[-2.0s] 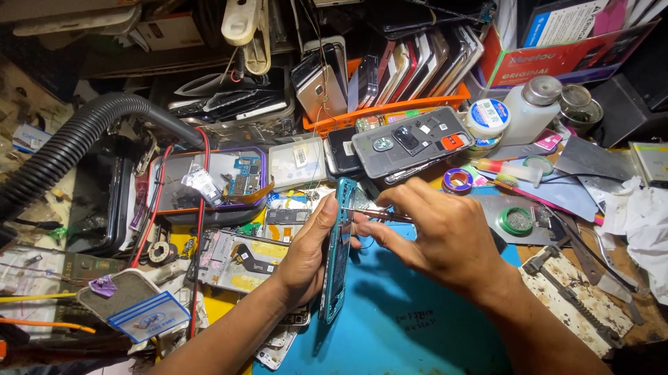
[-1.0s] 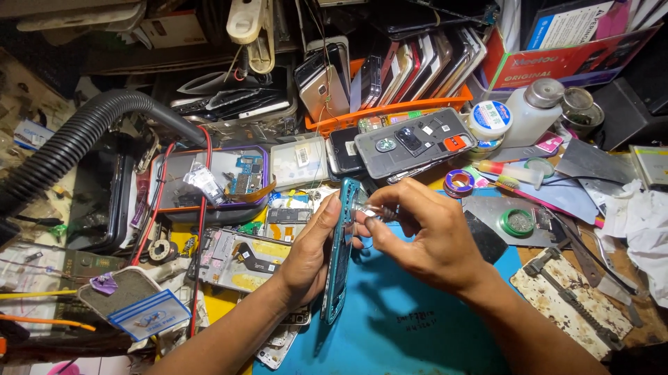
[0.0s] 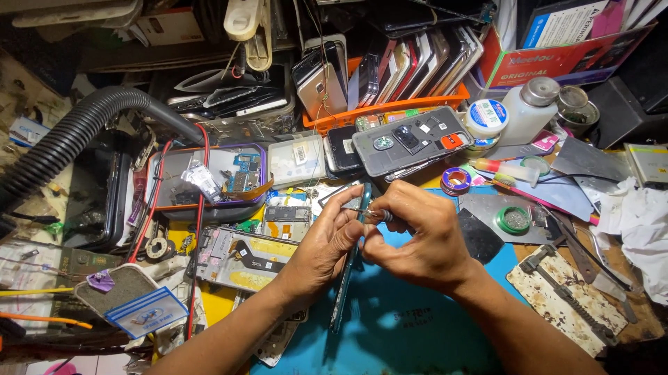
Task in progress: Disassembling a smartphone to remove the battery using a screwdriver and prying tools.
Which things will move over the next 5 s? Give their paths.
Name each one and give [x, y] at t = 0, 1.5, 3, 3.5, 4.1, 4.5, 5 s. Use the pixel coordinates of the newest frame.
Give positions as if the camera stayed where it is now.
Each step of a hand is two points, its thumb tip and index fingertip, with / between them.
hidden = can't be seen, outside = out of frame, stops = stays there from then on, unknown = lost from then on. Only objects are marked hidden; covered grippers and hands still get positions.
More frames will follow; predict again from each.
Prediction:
teal smartphone: [351, 256] [348, 255] [348, 254] [349, 253] [349, 253] [338, 251] [332, 249]
small metal screwdriver: [384, 216] [374, 218] [379, 212] [381, 208] [396, 200] [420, 148] [411, 131]
left hand: [358, 223]/[361, 187] [357, 221]/[360, 186] [362, 226]/[356, 185] [361, 224]/[352, 186] [361, 223]/[351, 186] [338, 214]/[356, 186] [334, 212]/[358, 195]
right hand: [365, 221]/[369, 225] [368, 217]/[367, 220] [360, 226]/[362, 219] [359, 223]/[366, 216] [367, 216]/[383, 208] [401, 155]/[404, 144] [402, 138]/[397, 126]

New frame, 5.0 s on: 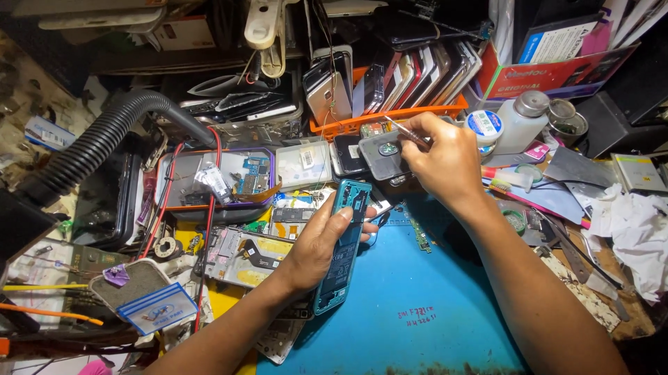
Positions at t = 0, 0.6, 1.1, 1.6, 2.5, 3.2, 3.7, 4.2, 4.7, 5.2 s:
small metal screwdriver: [415, 138] [406, 213] [398, 208] [398, 213] [390, 211] [392, 210] [397, 209] [398, 192] [394, 202] [391, 211]
left hand: [346, 211]/[366, 197] [330, 198]/[362, 192] [327, 194]/[357, 175] [331, 198]/[358, 176] [336, 203]/[359, 177] [338, 201]/[361, 176] [339, 200]/[361, 176] [335, 197]/[360, 177] [330, 201]/[356, 179] [331, 201]/[355, 178]
right hand: [407, 144]/[403, 132] [380, 211]/[372, 206] [378, 208]/[371, 200] [386, 208]/[377, 208] [384, 206]/[396, 211] [373, 208]/[393, 209] [373, 212]/[391, 202] [387, 191]/[398, 189] [403, 147]/[406, 145] [415, 146]/[407, 138]

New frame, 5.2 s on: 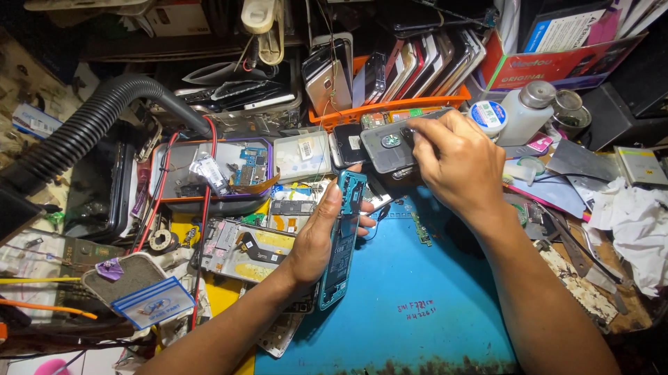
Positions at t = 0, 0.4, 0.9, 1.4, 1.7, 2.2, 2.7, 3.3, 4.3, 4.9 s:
teal smartphone: [341, 240] [338, 231] [330, 223] [323, 218] [321, 213] [340, 193] [360, 211] [365, 211] stops
small metal screwdriver: [394, 202] [391, 208] [407, 204] [435, 198] stops
left hand: [331, 193]/[356, 170] [313, 181]/[355, 161] [294, 170]/[344, 154] [280, 169]/[349, 174] [278, 167]/[340, 169] [340, 205]/[359, 179] [383, 238]/[331, 156] [392, 246]/[330, 158] [389, 250]/[327, 164] [391, 250]/[327, 165]
right hand: [418, 137]/[409, 129] [411, 219]/[403, 217] [388, 219]/[380, 204] [331, 282]/[334, 256] [342, 274]/[342, 252] [380, 259]/[376, 237] [398, 223]/[379, 180] [395, 218]/[387, 166] [401, 203]/[391, 167] [405, 197]/[394, 171]

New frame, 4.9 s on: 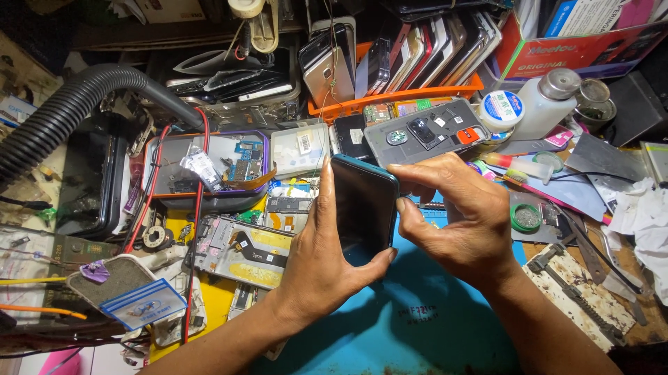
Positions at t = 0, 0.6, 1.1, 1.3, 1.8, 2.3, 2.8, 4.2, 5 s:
teal smartphone: [364, 214] [369, 216] [370, 217] [370, 215] [360, 255] [363, 257] [359, 208] [415, 285] [410, 281]
opened phone with red battery: hidden hidden hidden hidden hidden hidden [439, 182] [453, 168] [374, 130]
left hand: [389, 253]/[321, 161] [392, 257]/[326, 164] [392, 257]/[326, 166] [391, 258]/[333, 160] [344, 270]/[407, 255] [350, 273]/[403, 241] [374, 252]/[337, 156] [395, 327]/[411, 230] [393, 323]/[406, 227]
right hand: [405, 197]/[393, 169] [409, 196]/[399, 176] [413, 189]/[400, 177] [410, 188]/[400, 175] [424, 169]/[413, 156] [430, 165]/[417, 156] [430, 158]/[423, 150] [475, 203]/[453, 145] [388, 155]/[386, 119]

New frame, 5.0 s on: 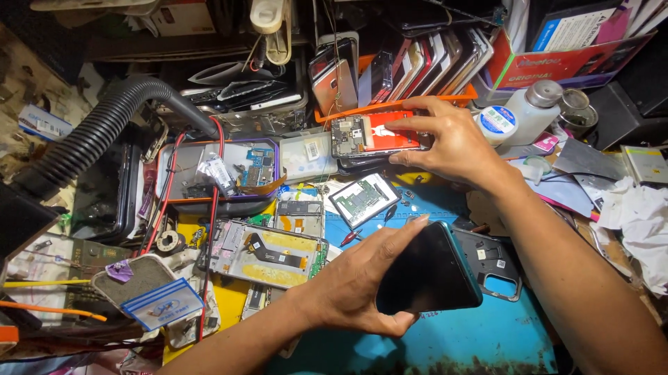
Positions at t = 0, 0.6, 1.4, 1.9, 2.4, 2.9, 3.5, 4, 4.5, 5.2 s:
teal smartphone: [426, 271] [427, 271] [367, 211] [360, 212] [366, 211] [387, 222] [416, 245] [423, 257] [436, 274] [431, 273]
gray phone back cover: [475, 261] [475, 261] [462, 259] [436, 143] [420, 130] [420, 130] [420, 130] [420, 130] [409, 132] [400, 137]
opened phone with red battery: [386, 133] [393, 131] [392, 141] [392, 141] [392, 141] [392, 141] [392, 141] [392, 141] [371, 145] [368, 144]
left hand: [409, 312]/[422, 220] [409, 311]/[422, 218] [392, 258]/[337, 166] [390, 258]/[328, 166] [393, 260]/[332, 166] [403, 265]/[362, 174] [413, 282]/[393, 199] [414, 289]/[403, 213] [418, 295]/[419, 234] [416, 294]/[415, 233]
right hand: [395, 158]/[392, 125] [401, 161]/[412, 125] [455, 292]/[446, 228] [436, 171]/[419, 133] [423, 151]/[429, 148] [437, 207]/[413, 180] [473, 257]/[458, 231] [477, 212]/[465, 207] [395, 156]/[391, 137] [393, 168]/[387, 125]

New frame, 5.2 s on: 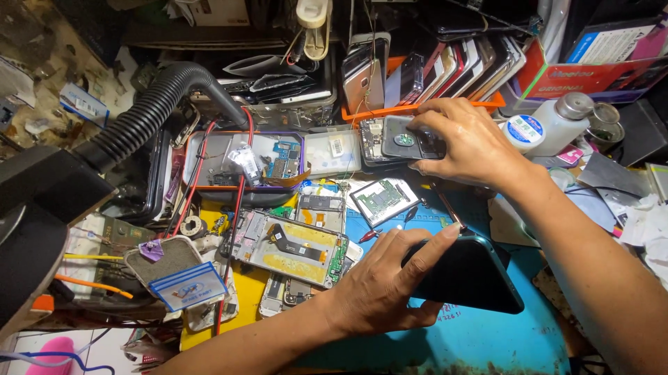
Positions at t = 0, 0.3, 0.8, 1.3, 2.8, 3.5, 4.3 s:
teal smartphone: [459, 273] [461, 279] [475, 323] [472, 331] [473, 322] [415, 218] [449, 256]
gray phone back cover: [428, 139] [425, 141] [387, 173] [317, 215] [418, 137] [443, 136] [443, 136]
opened phone with red battery: [397, 143] [394, 145] [359, 182] [298, 227] [307, 220] stops
left hand: [441, 294]/[448, 232] [442, 296]/[451, 237] [442, 309]/[485, 297] [447, 320]/[501, 331] [435, 319]/[471, 277] [427, 264]/[395, 172] [444, 296]/[427, 206]
right hand: [417, 169]/[414, 126] [414, 171]/[407, 125] [383, 212]/[368, 158] [319, 256]/[294, 207] [406, 162]/[403, 128] [440, 155]/[440, 130] [504, 267]/[500, 244]

